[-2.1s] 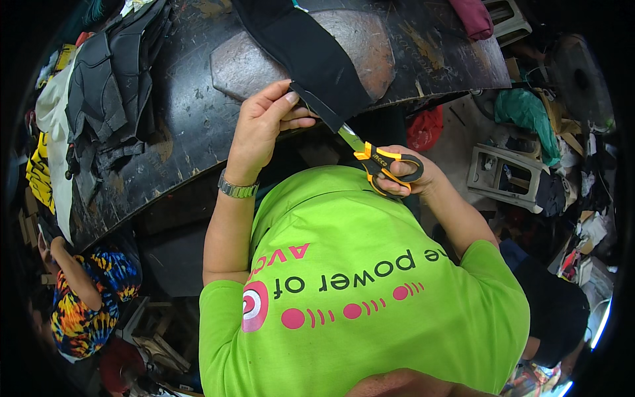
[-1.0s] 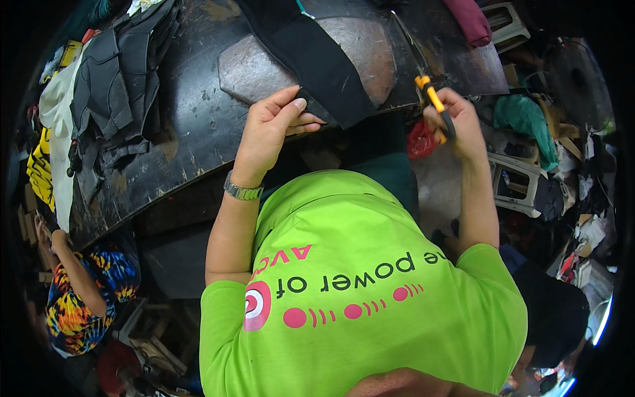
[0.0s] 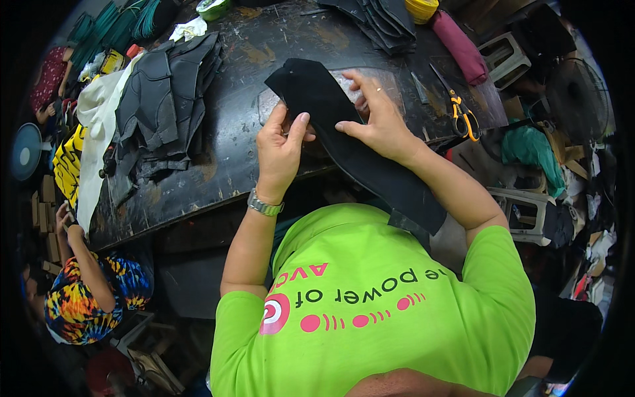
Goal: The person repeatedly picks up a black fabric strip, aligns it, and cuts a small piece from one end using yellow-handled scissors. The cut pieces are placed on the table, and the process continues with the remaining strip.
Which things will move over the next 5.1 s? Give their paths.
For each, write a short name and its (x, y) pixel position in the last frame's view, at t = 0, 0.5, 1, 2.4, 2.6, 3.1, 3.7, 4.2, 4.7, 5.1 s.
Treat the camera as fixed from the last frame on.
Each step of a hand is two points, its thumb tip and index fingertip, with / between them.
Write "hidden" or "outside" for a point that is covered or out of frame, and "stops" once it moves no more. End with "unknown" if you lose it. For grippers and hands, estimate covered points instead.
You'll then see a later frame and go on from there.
yellow-handled scissors: (454, 99) (454, 99) (454, 99) (454, 99) (454, 99) (454, 99) (457, 103) (443, 121) (371, 174) (363, 169)
black fabric strip: (355, 151) (366, 179) (367, 183) (366, 188) (368, 188) (351, 138) (352, 127) (351, 123) (354, 118) (363, 122)
left hand: (309, 118)/(302, 103) (319, 130)/(311, 110) (298, 124)/(305, 119) (309, 141)/(310, 132) (309, 142)/(313, 139) (291, 126)/(295, 121) (285, 124)/(285, 117) (293, 123)/(297, 114) (298, 128)/(304, 116) (307, 133)/(317, 122)
right hand: (339, 120)/(342, 81) (313, 104)/(322, 111) (318, 121)/(311, 121) (319, 148)/(330, 140) (325, 147)/(334, 139) (374, 120)/(374, 111) (463, 126)/(469, 120) (453, 159)/(428, 134) (406, 189)/(364, 189) (403, 177)/(356, 183)

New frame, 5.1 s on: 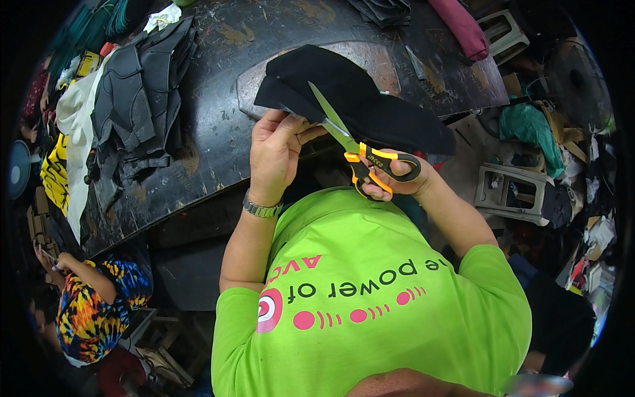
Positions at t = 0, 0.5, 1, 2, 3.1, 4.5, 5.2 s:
yellow-handled scissors: (357, 154) (351, 156) (348, 152) (344, 145) (351, 143) (437, 69) (441, 70)
black fabric strip: (355, 102) (348, 106) (341, 111) (331, 116) (340, 117) (312, 162) (370, 139)
small black fabric offcut: hidden hidden hidden hidden (293, 113) (198, 142) (198, 142)
left hand: (293, 117)/(303, 104) (289, 116)/(299, 103) (282, 111)/(289, 101) (285, 114)/(295, 100) (287, 113)/(297, 102) (258, 102)/(260, 102) (231, 88)/(239, 72)
right hand: (402, 162)/(350, 168) (389, 168)/(348, 173) (391, 164)/(349, 168) (380, 163)/(354, 162) (394, 153)/(358, 161) (441, 85)/(451, 71) (402, 153)/(388, 133)

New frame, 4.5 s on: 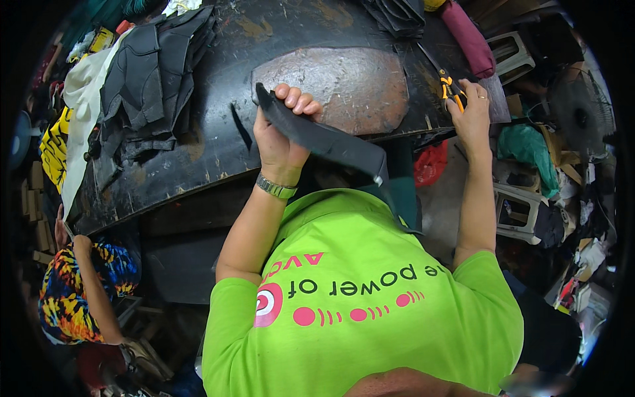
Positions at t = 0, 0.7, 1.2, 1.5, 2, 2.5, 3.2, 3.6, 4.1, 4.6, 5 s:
black fabric strip: (337, 147) (386, 136) (379, 136) (377, 138) (372, 141) (371, 132) outside outside outside outside hidden
black fabric strip: hidden hidden hidden hidden hidden hidden (148, 52) (148, 52) (177, 37) (337, 91) (293, 74)
left hand: (275, 94)/(277, 94) (250, 78)/(258, 64) (292, 90)/(305, 80) (289, 99)/(294, 93) (288, 106)/(293, 100) (274, 97)/(263, 75) (294, 113)/(295, 106) (165, 46)/(152, 40) (172, 51)/(167, 38) (276, 96)/(260, 64) (317, 133)/(320, 123)
right hand: (449, 98)/(459, 86) (408, 158)/(396, 138) (398, 153)/(388, 143) (403, 155)/(395, 145) (405, 160)/(397, 150) (404, 165)/(393, 153) outside (357, 35)/(355, 6) (369, 94)/(335, 115) (372, 108)/(355, 75) (332, 96)/(333, 61)

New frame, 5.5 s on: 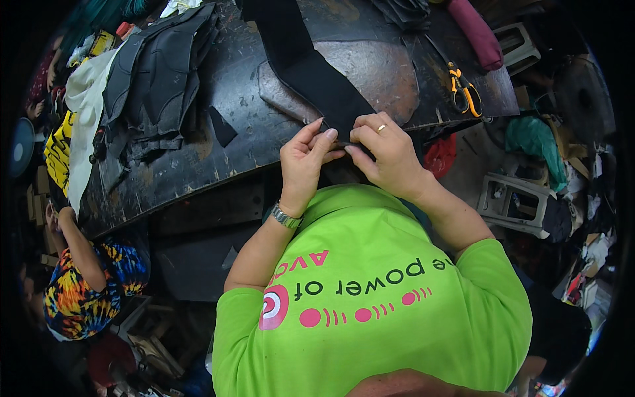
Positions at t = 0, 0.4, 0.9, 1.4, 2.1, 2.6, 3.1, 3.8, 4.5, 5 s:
yellow-handled scissors: (454, 73) (454, 73) (454, 73) (454, 73) (454, 73) (453, 74) (451, 145) (398, 153) (394, 163) (392, 167)
black fabric strip: (298, 62) (299, 62) (297, 63) (296, 63) (311, 59) (319, 53) (337, 42) (329, 49) stops
left hand: (329, 133)/(326, 119) (328, 133)/(327, 119) (324, 131)/(328, 123) (328, 132)/(330, 124) (323, 126)/(327, 117) (328, 104)/(330, 97) (331, 70)/(334, 62) (336, 91)/(337, 79) (330, 101)/(331, 87) (321, 95)/(331, 86)
right hand: (353, 149)/(358, 137) (361, 134)/(366, 131) (339, 133)/(344, 118) (350, 142)/(351, 129) (367, 144)/(372, 138) (462, 102)/(470, 97) (475, 177)/(437, 161) (442, 165)/(387, 181) (427, 173)/(398, 191) (423, 176)/(399, 195)

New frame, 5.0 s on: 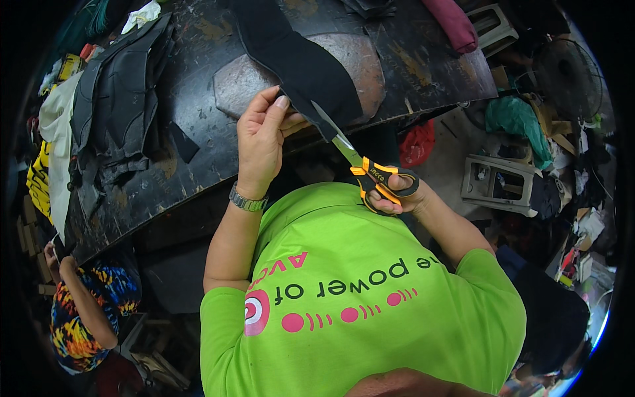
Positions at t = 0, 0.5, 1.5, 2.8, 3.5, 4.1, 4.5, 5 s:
yellow-handled scissors: (361, 168) (358, 169) (358, 164) (350, 161) (386, 123) (440, 60) (440, 66) (440, 66)
black fabric strip: (283, 52) (280, 52) (290, 57) (297, 59) (293, 59) (309, 73) (341, 112) (349, 162)
left hand: (279, 100)/(289, 88) (279, 107)/(291, 93) (289, 111)/(300, 99) (294, 119)/(303, 105) (294, 117)/(304, 107) (330, 149)/(336, 145) (326, 153)/(322, 155) (254, 92)/(263, 93)
right hand: (396, 174)/(372, 194) (393, 177)/(372, 196) (397, 168)/(359, 185) (390, 164)/(351, 184) (402, 146)/(393, 150) (429, 60)/(442, 39) (314, 65)/(307, 36) (297, 136)/(307, 109)

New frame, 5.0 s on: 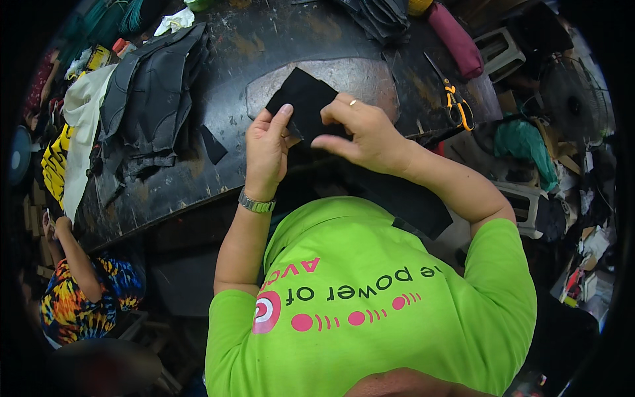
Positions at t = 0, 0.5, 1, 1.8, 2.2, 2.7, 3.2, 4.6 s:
black fabric strip: (365, 174) (373, 184) (373, 181) (374, 180) (375, 185) (378, 185) (381, 190) (357, 119)
left hand: (284, 104)/(292, 107) (308, 127)/(307, 110) (307, 129)/(310, 121) (310, 135)/(309, 127) (317, 137)/(315, 129) (316, 142)/(317, 138) (318, 137)/(322, 134) (287, 116)/(297, 109)
right hand: (320, 148)/(331, 124) (319, 132)/(326, 130) (322, 137)/(319, 135) (320, 135)/(332, 133) (313, 136)/(332, 130) (323, 131)/(326, 129) (335, 146)/(339, 139) (456, 110)/(453, 107)

